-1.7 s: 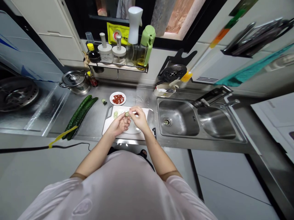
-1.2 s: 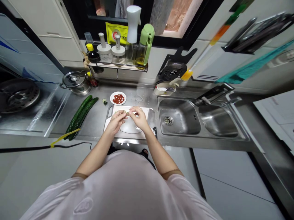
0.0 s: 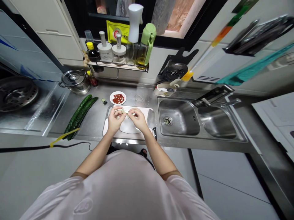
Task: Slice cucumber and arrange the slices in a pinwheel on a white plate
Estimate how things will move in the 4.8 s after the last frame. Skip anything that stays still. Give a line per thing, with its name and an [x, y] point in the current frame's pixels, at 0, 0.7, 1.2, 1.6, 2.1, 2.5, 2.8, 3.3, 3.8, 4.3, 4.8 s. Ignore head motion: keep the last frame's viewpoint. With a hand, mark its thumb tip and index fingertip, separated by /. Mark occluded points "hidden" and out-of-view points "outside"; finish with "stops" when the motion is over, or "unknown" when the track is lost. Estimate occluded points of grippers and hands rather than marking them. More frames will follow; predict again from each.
thin cucumber slice: [127, 114] [127, 114] [127, 113] [128, 114] [134, 118] [137, 121] stops
left hand: [126, 114]/[121, 109] [127, 114]/[122, 108] [127, 114]/[122, 108] [127, 114]/[125, 110] [133, 119]/[132, 116] [135, 122]/[135, 120] [136, 122]/[136, 120] [136, 122]/[136, 120] [136, 123]/[139, 121] stops
right hand: [128, 113]/[129, 116] [129, 114]/[129, 116] [128, 114]/[129, 116] [131, 113]/[131, 116] [137, 116]/[138, 117] [139, 119]/[141, 120] [139, 119]/[141, 120] [140, 119]/[141, 119] stops

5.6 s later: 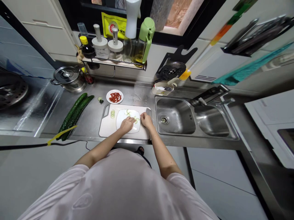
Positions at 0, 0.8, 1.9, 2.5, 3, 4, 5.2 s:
right hand: [142, 117]/[141, 116] [140, 119]/[139, 117] [141, 120]/[140, 118] [141, 119]/[140, 118] [142, 121]/[141, 119] [140, 124]/[138, 120] [138, 123]/[137, 122]

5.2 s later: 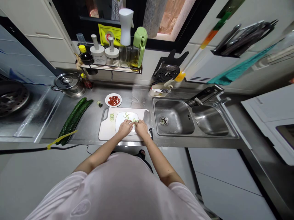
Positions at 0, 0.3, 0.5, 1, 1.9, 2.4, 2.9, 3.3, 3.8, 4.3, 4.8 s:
thin cucumber slice: hidden hidden hidden hidden [112, 117] [121, 117] [125, 122] [127, 126] [123, 130] [123, 128] [125, 126]
left hand: [133, 126]/[135, 123] [131, 126]/[133, 123] [127, 127]/[128, 125] [110, 122]/[109, 120] [114, 118]/[113, 118] [119, 117]/[118, 115] [124, 122]/[123, 121] [124, 128]/[123, 129] [121, 128]/[125, 133] [123, 122]/[123, 125] [125, 128]/[124, 123]
right hand: [137, 125]/[135, 124] [141, 123]/[139, 121] [145, 124]/[143, 122] [141, 127]/[139, 125] [140, 125]/[138, 123] [131, 117]/[129, 115] [126, 122]/[126, 122] [130, 125]/[129, 126] [126, 129]/[124, 130] [125, 128]/[124, 129] [127, 127]/[126, 128]

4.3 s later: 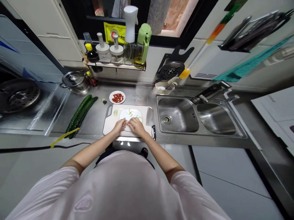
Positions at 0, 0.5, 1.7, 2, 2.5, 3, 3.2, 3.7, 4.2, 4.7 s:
left hand: [126, 118]/[127, 121] [129, 123]/[127, 119] [130, 122]/[129, 115] [131, 121]/[129, 115] [130, 123]/[130, 117] [127, 125]/[129, 122] [128, 125]/[130, 122] [128, 125]/[130, 124] stops

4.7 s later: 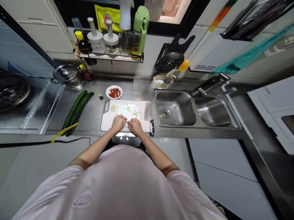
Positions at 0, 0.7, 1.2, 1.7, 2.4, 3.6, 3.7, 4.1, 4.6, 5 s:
thin cucumber slice: hidden hidden hidden hidden [113, 109] [113, 107] [114, 107] [118, 104] [121, 106] [123, 106]
left hand: [126, 121]/[126, 120] [126, 121]/[127, 120] [126, 121]/[126, 120] [126, 121]/[126, 120] [117, 114]/[117, 112] unknown
right hand: [128, 124]/[127, 123] [128, 124]/[127, 123] [128, 124]/[128, 124] [128, 123]/[128, 123] [133, 119]/[132, 117] [139, 120]/[137, 119] [139, 120]/[137, 119] [134, 110]/[133, 109] [122, 106]/[122, 106] [124, 103]/[124, 106]

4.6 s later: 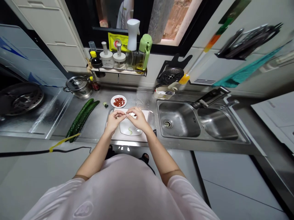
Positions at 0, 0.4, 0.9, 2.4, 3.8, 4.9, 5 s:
thin cucumber slice: [126, 114] [128, 114] [128, 115] [127, 116] [130, 120] [131, 131] [131, 130]
left hand: [127, 116]/[124, 114] [123, 114]/[128, 120] [126, 114]/[129, 118] [128, 118]/[125, 116] [128, 121]/[126, 119] [128, 131]/[128, 131] [128, 131]/[128, 131]
right hand: [127, 114]/[127, 114] [129, 112]/[129, 114] [129, 113]/[129, 115] [129, 115]/[130, 117] [133, 119]/[133, 121] [133, 129]/[134, 130] [133, 129]/[134, 130]

